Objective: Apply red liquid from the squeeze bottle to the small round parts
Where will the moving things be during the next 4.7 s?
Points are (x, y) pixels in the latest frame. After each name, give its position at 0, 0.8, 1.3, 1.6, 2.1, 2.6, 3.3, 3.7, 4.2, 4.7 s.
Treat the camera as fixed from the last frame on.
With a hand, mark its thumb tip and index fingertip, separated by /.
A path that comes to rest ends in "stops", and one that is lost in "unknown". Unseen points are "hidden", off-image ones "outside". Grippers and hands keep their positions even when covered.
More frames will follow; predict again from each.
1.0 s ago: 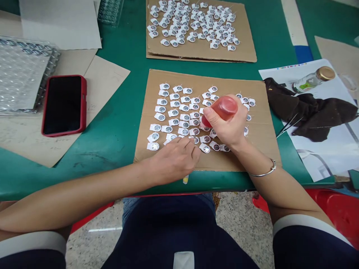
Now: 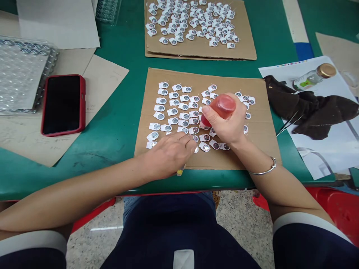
red squeeze bottle: (218, 110) (218, 111) (264, 95) (240, 118) (226, 120) (225, 119) (224, 120) stops
thin metal pick with yellow end: (185, 162) (183, 156) (182, 144) (179, 145) (179, 146) (178, 146) (175, 137) (173, 132) stops
left hand: (186, 149)/(188, 153) (184, 150)/(189, 148) (187, 141)/(188, 145) (185, 141)/(188, 144) (186, 142)/(188, 143) (185, 142)/(188, 143) (185, 136)/(189, 137) (186, 134)/(188, 134) stops
right hand: (202, 110)/(212, 106) (200, 113)/(210, 108) (260, 87)/(255, 85) (236, 110)/(233, 113) (219, 114)/(221, 112) (217, 115)/(219, 114) (215, 117)/(217, 114) stops

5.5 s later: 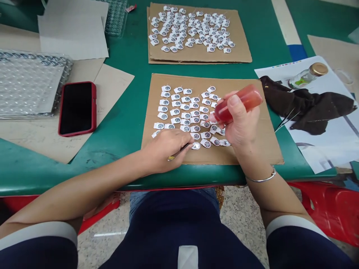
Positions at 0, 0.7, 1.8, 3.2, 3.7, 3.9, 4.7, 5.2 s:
red squeeze bottle: (236, 105) (222, 113) (212, 119) (215, 115) (217, 116) stops
thin metal pick with yellow end: (181, 150) (184, 162) (190, 173) (189, 171) stops
left hand: (189, 146)/(192, 146) (187, 153)/(188, 155) (193, 157)/(191, 158) (192, 155)/(191, 157) stops
right hand: (232, 96)/(226, 99) (214, 110)/(211, 111) (200, 120)/(203, 119) (203, 116)/(207, 115) (204, 116)/(208, 115) stops

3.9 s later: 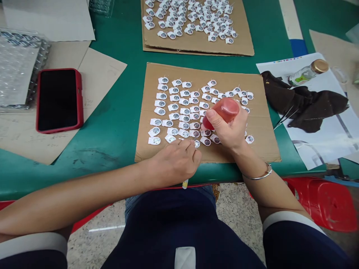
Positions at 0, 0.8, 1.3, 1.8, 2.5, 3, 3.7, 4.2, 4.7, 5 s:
red squeeze bottle: (221, 114) (222, 114) (222, 114) (221, 116) (222, 116) (221, 117) (219, 119) (224, 114) (267, 93) (266, 97)
thin metal pick with yellow end: (189, 171) (189, 171) (188, 170) (183, 162) (180, 155) (179, 151) (178, 148) (176, 144) (166, 141) (171, 149)
left hand: (191, 154)/(192, 152) (192, 153)/(192, 153) (190, 153)/(191, 155) (180, 153)/(187, 153) (187, 149)/(189, 150) (186, 147)/(189, 149) (188, 144)/(190, 145) (187, 143)/(190, 143) (189, 136)/(188, 135) (188, 142)/(190, 140)
right hand: (207, 114)/(211, 112) (207, 115)/(212, 114) (208, 115)/(212, 114) (207, 116)/(212, 113) (208, 116)/(212, 116) (207, 117)/(212, 116) (206, 119)/(210, 117) (214, 110)/(216, 112) (283, 78)/(249, 89) (283, 82)/(254, 90)

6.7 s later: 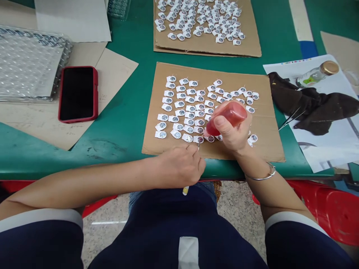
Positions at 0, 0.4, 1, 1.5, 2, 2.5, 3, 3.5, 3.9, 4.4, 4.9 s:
red squeeze bottle: (226, 119) (220, 121) (218, 122) (218, 121) (220, 118) (221, 117) (223, 118) (271, 128) (242, 148) (235, 146) (234, 147)
thin metal pick with yellow end: (191, 173) (192, 174) (193, 175) (193, 174) (192, 174) (192, 174) (192, 173) (184, 165) (182, 161) (183, 165) (183, 165)
left hand: (197, 162)/(193, 163) (198, 163)/(194, 165) (199, 163)/(195, 165) (198, 162)/(193, 166) (198, 163)/(194, 166) (197, 161)/(195, 162) (197, 162)/(195, 162) (186, 154)/(186, 159) stops
right hand: (213, 120)/(215, 116) (206, 124)/(210, 121) (205, 125)/(209, 121) (205, 123)/(209, 120) (207, 119)/(211, 117) (207, 119)/(213, 115) (206, 121)/(215, 116) (258, 131)/(279, 104) (232, 147)/(242, 139) (223, 145)/(234, 136) (222, 145)/(233, 137)

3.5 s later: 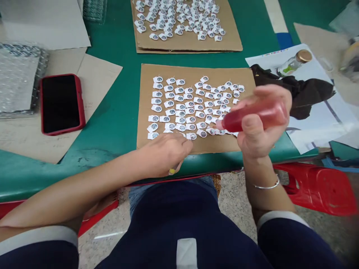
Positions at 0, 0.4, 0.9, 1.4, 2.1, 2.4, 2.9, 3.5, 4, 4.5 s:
red squeeze bottle: (252, 117) (231, 139) (225, 139) (224, 140) (225, 141) (225, 142) (225, 141) (227, 142) (225, 141) (224, 141)
thin metal pick with yellow end: (179, 164) (177, 159) (178, 163) (178, 164) (178, 161) (178, 161) (178, 158) (177, 154) (176, 153) (176, 151)
left hand: (179, 153)/(181, 157) (179, 153)/(184, 154) (176, 153)/(181, 154) (177, 153)/(181, 156) (177, 152)/(181, 155) (179, 152)/(182, 155) (179, 150)/(181, 154) (183, 150)/(188, 151) stops
right hand: (241, 121)/(256, 94) (223, 140)/(231, 131) (214, 139)/(223, 130) (213, 140)/(223, 131) (213, 140)/(223, 132) (214, 141)/(224, 133) (215, 141)/(223, 133) (218, 141)/(227, 132) (215, 139)/(223, 132) (214, 141)/(222, 132)

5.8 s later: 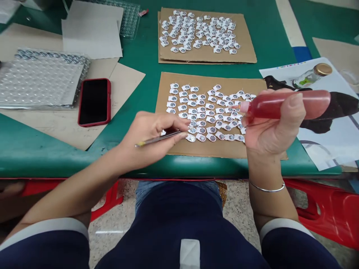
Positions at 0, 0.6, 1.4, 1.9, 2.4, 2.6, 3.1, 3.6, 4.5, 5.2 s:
red squeeze bottle: (283, 105) (235, 116) (222, 119) (209, 124) (206, 124) (207, 124) (208, 123) (209, 122) (212, 122) (222, 139)
thin metal pick with yellow end: (160, 138) (171, 153) (176, 162) (182, 169) (185, 172) (185, 172) (185, 172) (184, 171) (184, 170) (171, 132)
left hand: (186, 134)/(186, 132) (183, 150)/(188, 145) (183, 154)/(189, 151) (188, 155)/(186, 156) (190, 157)/(187, 160) (190, 157)/(187, 159) (188, 158)/(186, 160) (188, 158)/(187, 159) (191, 157)/(188, 157) (182, 138)/(185, 138)
right hand: (292, 99)/(274, 94) (240, 108)/(228, 108) (220, 112)/(217, 112) (197, 124)/(201, 123) (196, 124)/(200, 122) (196, 124)/(200, 122) (196, 123)/(201, 122) (198, 120)/(203, 119) (197, 122)/(205, 121) (208, 138)/(219, 130)

